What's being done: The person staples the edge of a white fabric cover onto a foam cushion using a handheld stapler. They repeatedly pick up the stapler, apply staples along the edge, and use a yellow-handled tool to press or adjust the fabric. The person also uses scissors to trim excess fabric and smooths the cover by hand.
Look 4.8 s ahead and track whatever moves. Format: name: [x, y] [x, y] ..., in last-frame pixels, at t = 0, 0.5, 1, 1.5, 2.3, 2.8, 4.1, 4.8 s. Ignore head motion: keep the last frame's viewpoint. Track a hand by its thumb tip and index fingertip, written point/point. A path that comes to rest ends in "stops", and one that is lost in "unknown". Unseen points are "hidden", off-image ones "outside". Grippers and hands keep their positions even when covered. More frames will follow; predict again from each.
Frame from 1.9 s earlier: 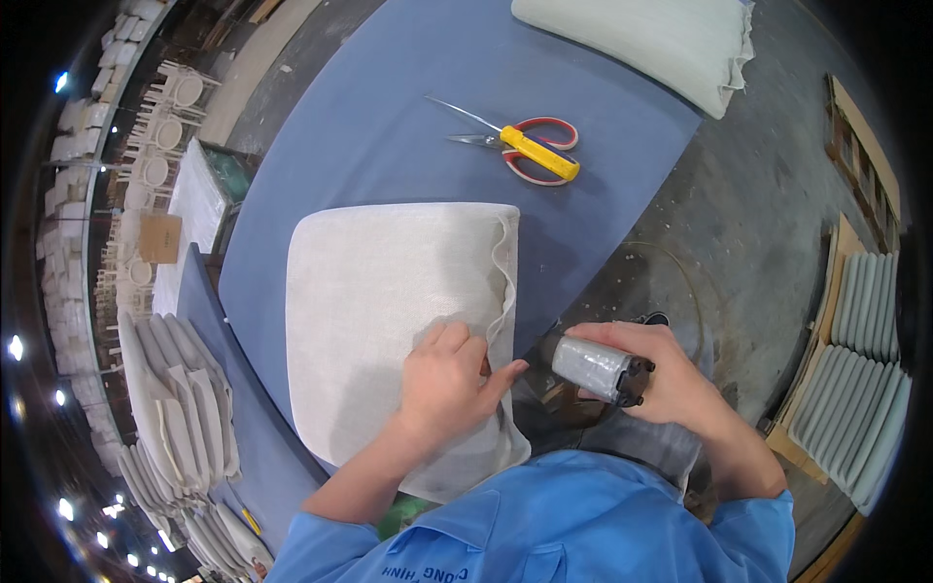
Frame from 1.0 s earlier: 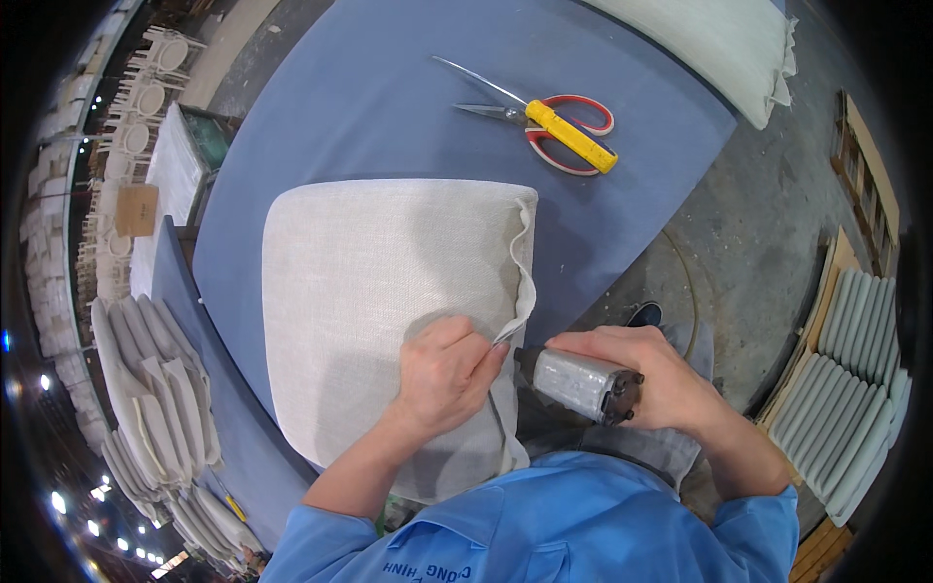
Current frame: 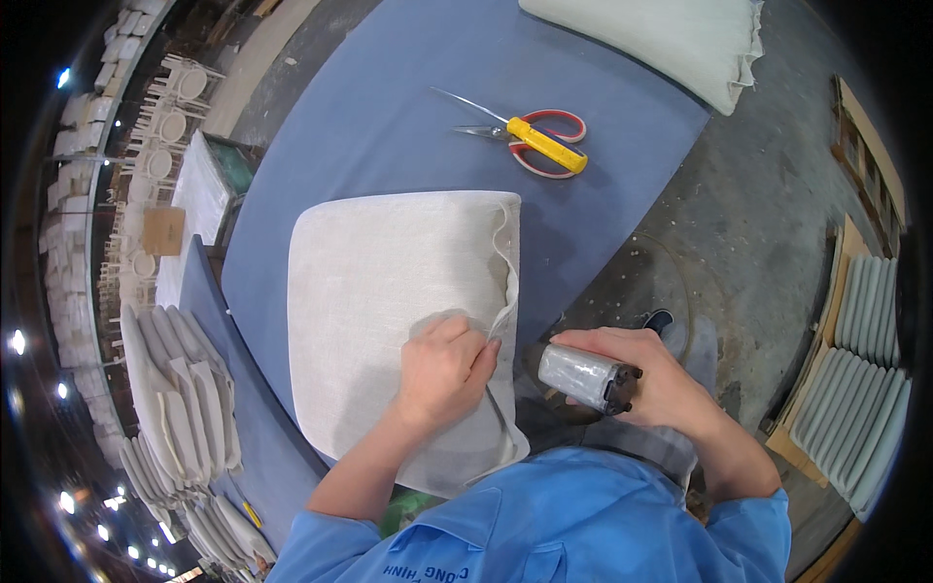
silver pneumatic staple gun: [585, 377] [571, 377] [593, 376] [571, 384] [640, 384] [686, 397] [662, 129] [592, 86]
yellow-handled screwdriver: [526, 133] [526, 133] [526, 133] [526, 133] [526, 133] [526, 133] [526, 133] [506, 139]
white fabric-covered seat cushion: [402, 329] [403, 323] [401, 330] [400, 327] [403, 340] [401, 348] [387, 345] [390, 351]
left hand: [493, 346]/[472, 361] [494, 346]/[474, 365] [494, 350]/[474, 363] [493, 353]/[477, 364] [495, 341]/[473, 329] [475, 300]/[455, 311] [498, 315]/[482, 316] [478, 328]/[464, 334]
right hand: [588, 398]/[559, 338] [573, 400]/[544, 338] [600, 403]/[565, 338] [573, 409]/[546, 346] [622, 404]/[627, 342] [656, 413]/[684, 361] [626, 103]/[631, 94] [520, 126]/[538, 110]

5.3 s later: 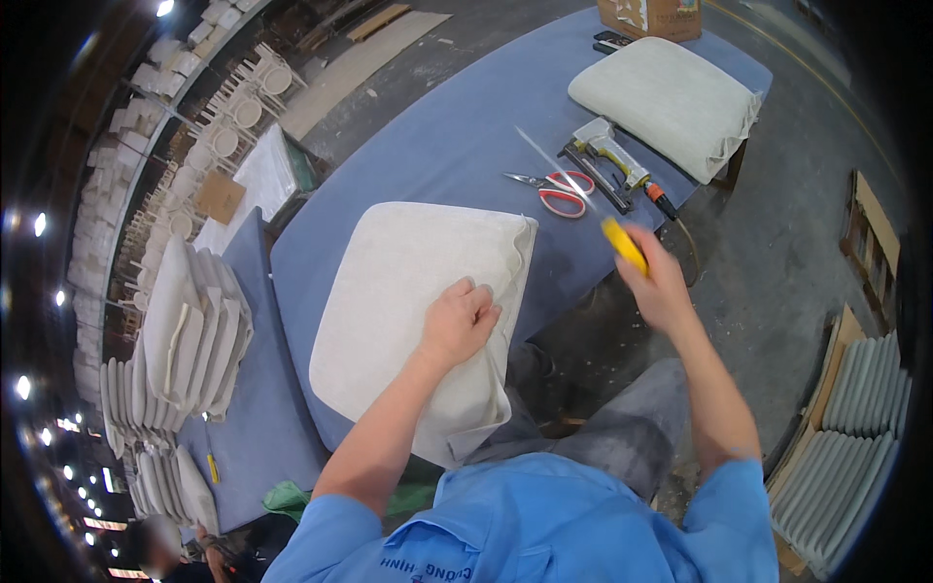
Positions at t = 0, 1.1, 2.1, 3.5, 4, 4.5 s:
yellow-handled screwdriver: [614, 233] [631, 380] [629, 376] [601, 391] [609, 403] [615, 416]
right hand: [618, 261]/[624, 236] [641, 390]/[638, 375] [635, 383]/[628, 376] [595, 382]/[591, 404] [613, 391]/[591, 408] [610, 431]/[614, 417]

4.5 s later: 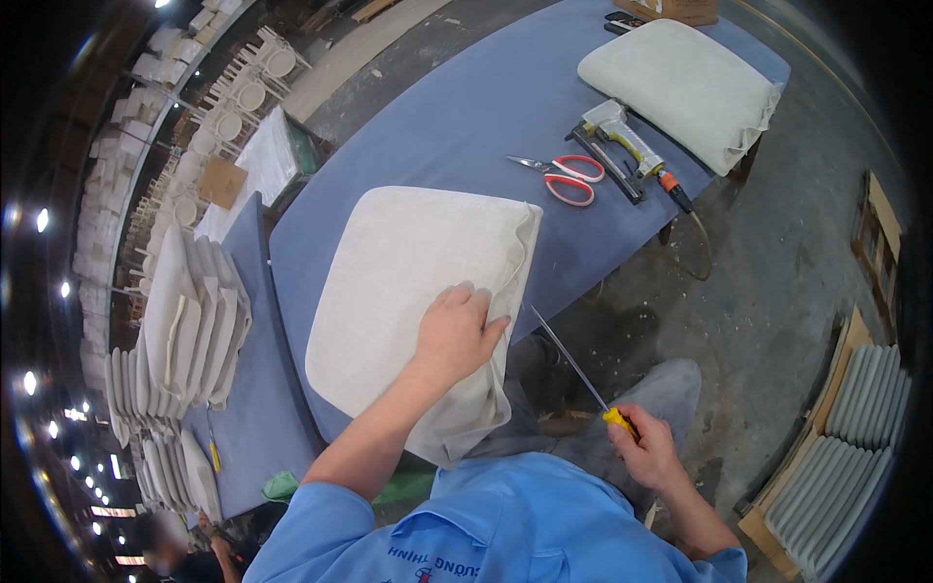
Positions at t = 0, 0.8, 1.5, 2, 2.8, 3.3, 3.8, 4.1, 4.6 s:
yellow-handled screwdriver: [614, 417] [627, 396] [640, 378] [643, 368] [644, 351] [637, 333] [616, 369] [632, 356] [625, 348]
right hand: [608, 432]/[613, 417] [628, 412]/[629, 380] [643, 395]/[636, 362] [653, 385]/[639, 351] [659, 370]/[637, 341] [664, 364]/[626, 330] [620, 381]/[609, 357] [635, 366]/[625, 342] [626, 359]/[615, 336]

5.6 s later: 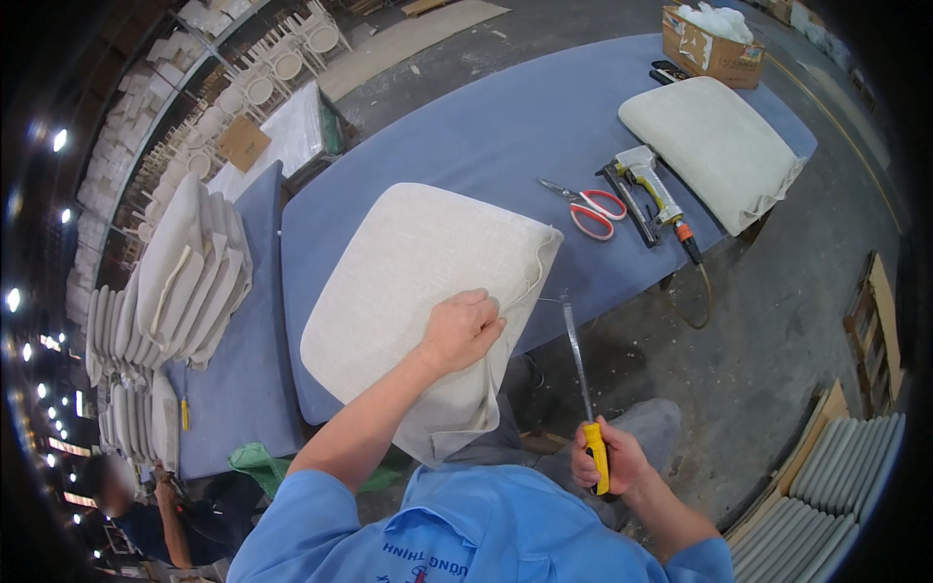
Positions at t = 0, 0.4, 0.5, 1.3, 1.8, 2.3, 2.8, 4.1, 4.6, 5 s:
yellow-handled screwdriver: [593, 434] [595, 432] [597, 443] [606, 430] [620, 415] [633, 394] [618, 404] [567, 450] [593, 445] [605, 431]
left hand: [503, 322]/[484, 326] [506, 340]/[485, 342] [507, 346]/[487, 349] [496, 342]/[474, 347] [499, 336]/[479, 344] [502, 340]/[482, 345] [502, 336]/[483, 341] [497, 333]/[474, 339] [497, 335]/[488, 335] [508, 336]/[506, 331]
right hand: [603, 417]/[584, 443] [602, 421]/[585, 431] [595, 432]/[587, 438] [606, 442]/[605, 416] [623, 428]/[618, 400] [642, 424]/[621, 382] [620, 418]/[612, 390] [576, 433]/[559, 455] [593, 438]/[583, 443] [601, 430]/[596, 430]

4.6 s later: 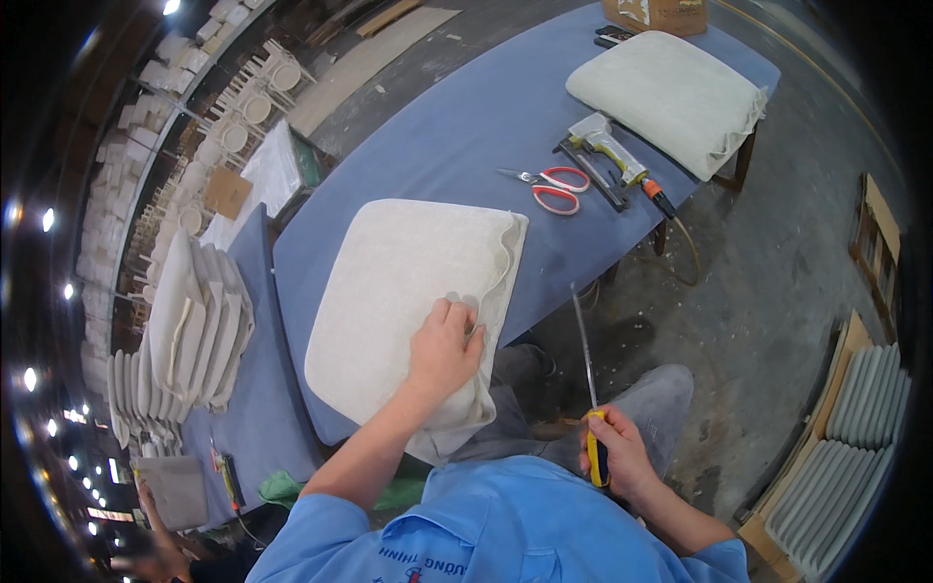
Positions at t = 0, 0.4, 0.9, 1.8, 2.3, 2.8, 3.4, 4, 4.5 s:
yellow-handled screwdriver: [596, 421] [610, 405] [642, 394] [613, 374] [610, 387] [608, 389] [612, 368] [614, 342] [590, 387]
left hand: [478, 329]/[469, 331] [490, 329]/[487, 324] [487, 357]/[462, 349] [480, 334]/[457, 332] [477, 343]/[456, 348] stops
right hand: [594, 414]/[586, 422] [601, 405]/[597, 406] [625, 403]/[635, 389] [604, 389]/[610, 372] [602, 402]/[608, 383] [605, 408]/[608, 385] [620, 386]/[615, 363] [631, 360]/[621, 340] [591, 395]/[584, 389]

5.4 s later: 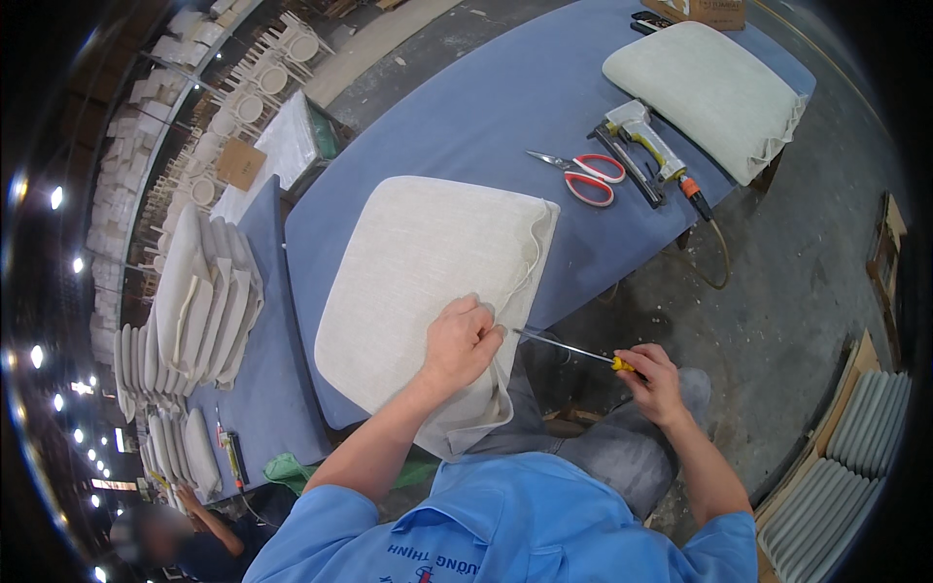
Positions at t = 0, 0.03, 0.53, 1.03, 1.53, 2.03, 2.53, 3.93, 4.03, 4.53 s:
silver pneumatic staple gun: [643, 141] [643, 141] [643, 141] [643, 141] [643, 141] [638, 142] [668, 121] [585, 346] [581, 343] [578, 339]
yellow-handled screwdriver: [621, 364] [619, 363] [612, 415] [617, 406] [588, 217] [544, 154] stops
right hand: [618, 374]/[617, 355] [615, 374]/[614, 357] [607, 390]/[603, 418] [628, 385]/[600, 400] [584, 233]/[596, 213] [634, 146]/[652, 139] [674, 137]/[693, 113] [569, 368]/[565, 309] stops

